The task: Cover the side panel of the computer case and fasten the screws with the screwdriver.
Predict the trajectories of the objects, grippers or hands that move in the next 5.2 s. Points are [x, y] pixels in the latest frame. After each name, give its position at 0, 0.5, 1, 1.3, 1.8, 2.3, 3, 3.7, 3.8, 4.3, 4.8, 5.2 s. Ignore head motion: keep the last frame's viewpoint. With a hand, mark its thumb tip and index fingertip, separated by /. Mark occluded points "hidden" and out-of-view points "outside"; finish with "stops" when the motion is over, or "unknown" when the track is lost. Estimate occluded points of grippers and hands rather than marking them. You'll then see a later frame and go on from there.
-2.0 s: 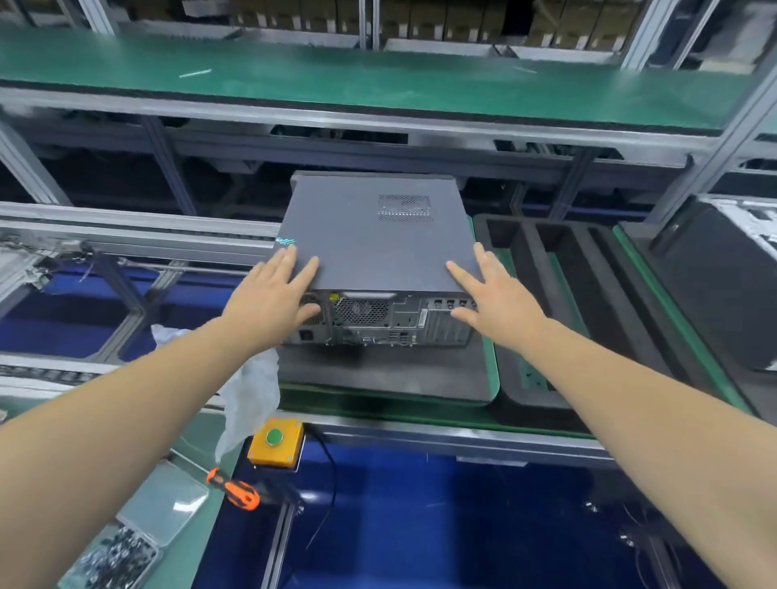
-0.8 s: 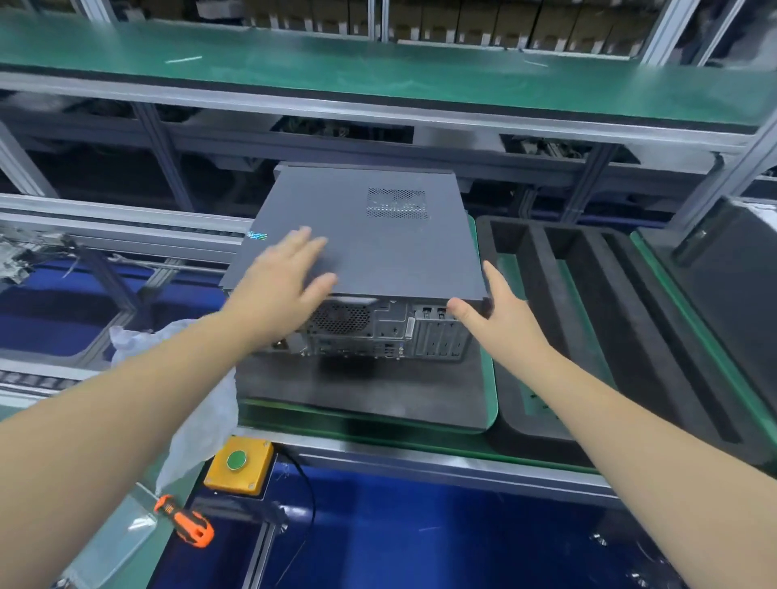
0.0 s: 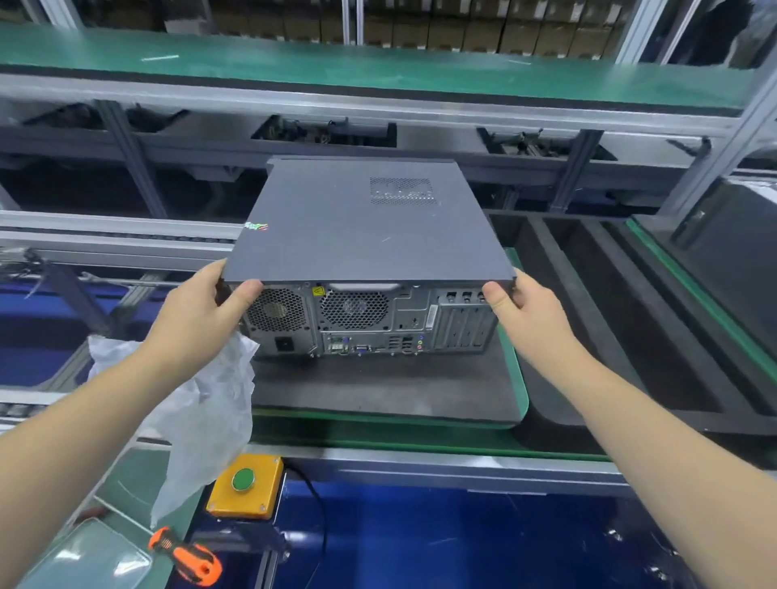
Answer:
gray computer side panel: [367, 219] [366, 218] [367, 218] [363, 219] [367, 218] [363, 220] [358, 210] [366, 202] [367, 201] [355, 201] [370, 194] [371, 204]
left hand: [253, 283]/[256, 280] [251, 268]/[250, 271] [239, 275]/[251, 263] [234, 270]/[247, 260] [253, 277]/[254, 252] [323, 288]/[315, 260] [312, 261]/[305, 242] [312, 262]/[309, 245] [314, 253]/[312, 238] [282, 260]/[280, 242] [321, 262]/[309, 221] [317, 265]/[297, 231]
right hand: [488, 286]/[484, 274] [496, 266]/[487, 285] [495, 280]/[487, 275] [494, 279]/[492, 275] [478, 279]/[504, 249] [478, 276]/[478, 277] [478, 268]/[475, 241] [485, 259]/[483, 228] [487, 253]/[487, 226] [457, 261]/[459, 241] [492, 243]/[489, 216] [478, 272]/[478, 243]

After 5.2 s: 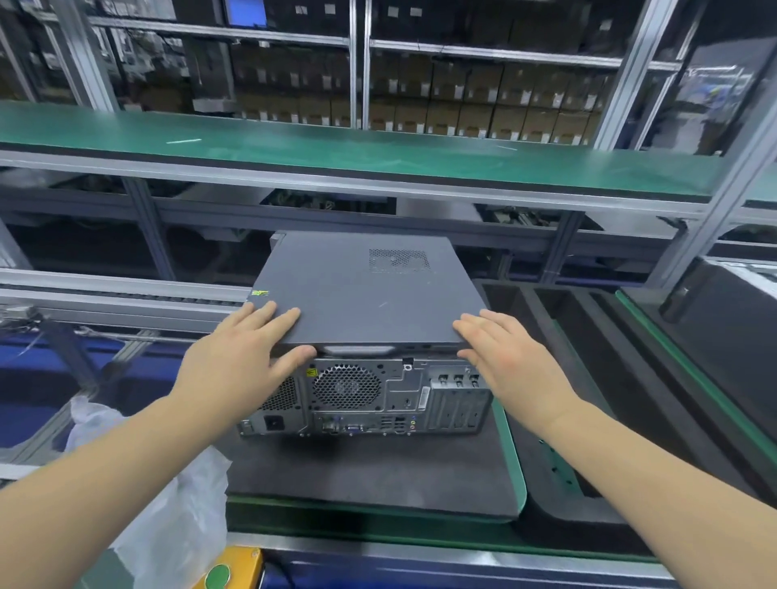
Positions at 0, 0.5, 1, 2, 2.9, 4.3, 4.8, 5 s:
left hand: [311, 347]/[294, 309] [306, 375]/[286, 338] [293, 355]/[282, 322] [336, 370]/[335, 341] [292, 362]/[281, 311] [246, 363]/[233, 328] [251, 352]/[232, 320] [267, 361]/[249, 314]
right hand: [470, 353]/[469, 325] [466, 369]/[471, 345] [456, 364]/[476, 315] [488, 370]/[483, 335] [470, 368]/[488, 320] [482, 364]/[488, 339] [480, 351]/[487, 340] [470, 375]/[491, 323]

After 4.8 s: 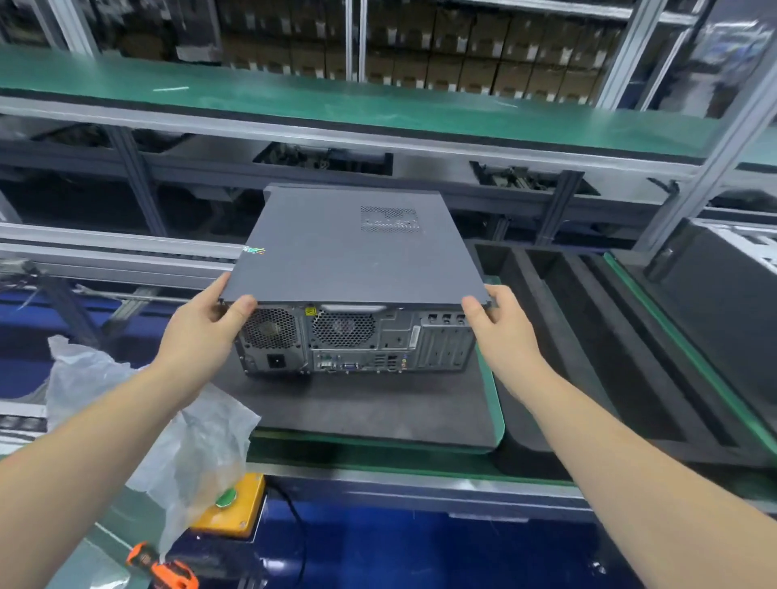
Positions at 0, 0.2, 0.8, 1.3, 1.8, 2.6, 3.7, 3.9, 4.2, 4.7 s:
gray computer side panel: [357, 243] [359, 244] [354, 244] [355, 238] [357, 241] [359, 254] [378, 247] [376, 246] [370, 251] [361, 249]
left hand: [250, 295]/[231, 264] [265, 303]/[247, 260] [258, 310]/[257, 281] [267, 296]/[270, 267] [238, 271]/[252, 300] [453, 326]/[430, 299] [465, 320]/[469, 280] [404, 298]/[396, 255] [246, 301]/[237, 289] [242, 295]/[241, 299]
right hand: [468, 298]/[475, 289] [457, 320]/[479, 272] [455, 316]/[464, 284] [452, 307]/[454, 269] [465, 278]/[460, 288] [476, 332]/[473, 312] [471, 328]/[486, 325] [470, 326]/[477, 276] [472, 327]/[484, 281] [475, 316]/[471, 316]

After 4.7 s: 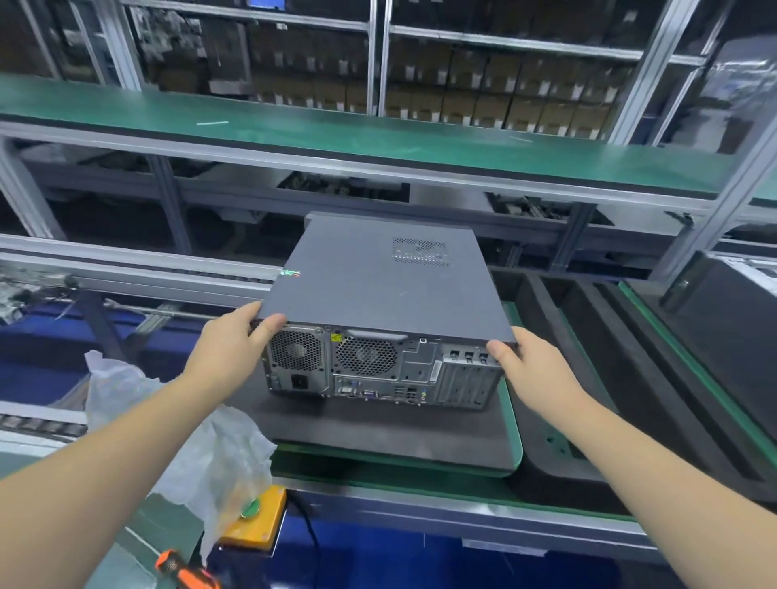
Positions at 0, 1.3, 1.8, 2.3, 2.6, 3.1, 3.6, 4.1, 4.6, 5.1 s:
translucent plastic bag: [206, 455] [206, 455] [206, 455] [92, 506] outside outside outside hidden hidden hidden
left hand: [277, 313]/[274, 317] [344, 282]/[328, 258] [291, 356]/[266, 300] [85, 524]/[132, 483] outside outside outside [374, 314]/[376, 315] [563, 366]/[567, 372] [527, 408]/[527, 407]
right hand: [494, 340]/[490, 340] [428, 294]/[453, 272] [443, 293]/[445, 301] [267, 342]/[274, 324] [257, 351]/[269, 320] [252, 366]/[266, 329] [206, 370]/[220, 339] [448, 316]/[450, 312] [626, 372]/[619, 378] [582, 381]/[580, 384]

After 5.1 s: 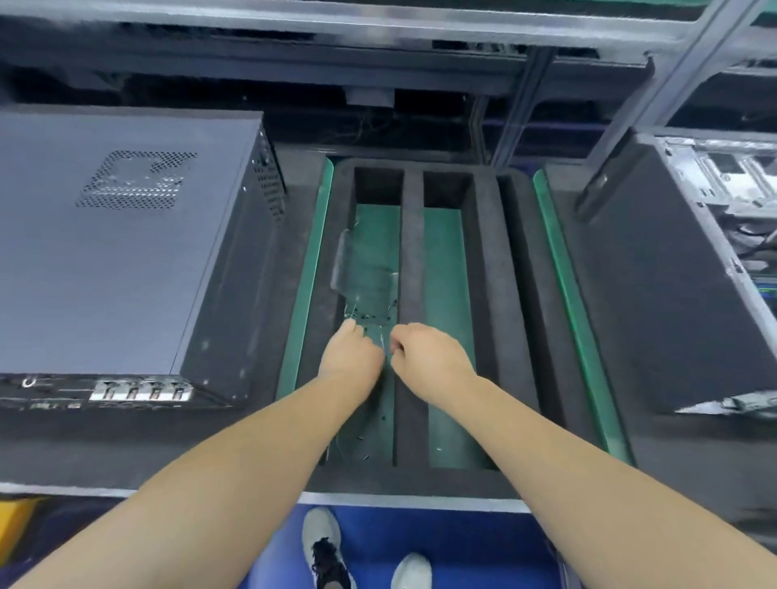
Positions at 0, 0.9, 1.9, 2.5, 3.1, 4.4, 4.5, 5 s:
left hand: [355, 371]/[359, 366] [354, 359]/[365, 359] [335, 329]/[344, 331] [367, 337]/[383, 325] [368, 338]/[385, 324] [273, 393]/[272, 389] [249, 398]/[254, 389] outside
right hand: [404, 349]/[400, 354] [401, 351]/[400, 356] [356, 390]/[356, 395] [396, 337]/[389, 319] [393, 334]/[382, 321] [273, 292]/[286, 307] [244, 266]/[265, 302] outside

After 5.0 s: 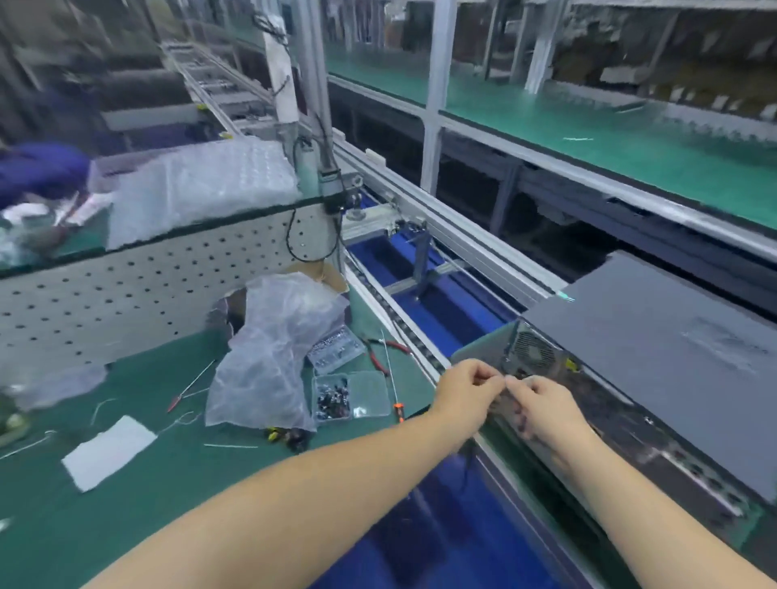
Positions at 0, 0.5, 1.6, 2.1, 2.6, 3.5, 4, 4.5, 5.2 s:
yellow-handled screwdriver: [276, 435] hidden [291, 399] [559, 396] [653, 478] [704, 556] [712, 550] [705, 542] [706, 536]
small screw: hidden hidden hidden hidden [636, 416] [713, 490] [723, 491] [725, 488] [729, 487]
left hand: [501, 384]/[500, 386] [292, 402]/[296, 404] [262, 371]/[273, 364] [516, 370]/[523, 377] [636, 409]/[639, 420] [713, 487]/[716, 503] [725, 485]/[731, 502] [721, 490]/[731, 502] [716, 482]/[728, 495]
right hand: [506, 381]/[514, 404] [302, 393]/[299, 408] [295, 397]/[308, 408] [558, 403]/[569, 443] [648, 484]/[648, 505] [696, 555]/[679, 577] [707, 547]/[690, 572] [704, 540]/[683, 558] [705, 534]/[685, 550]

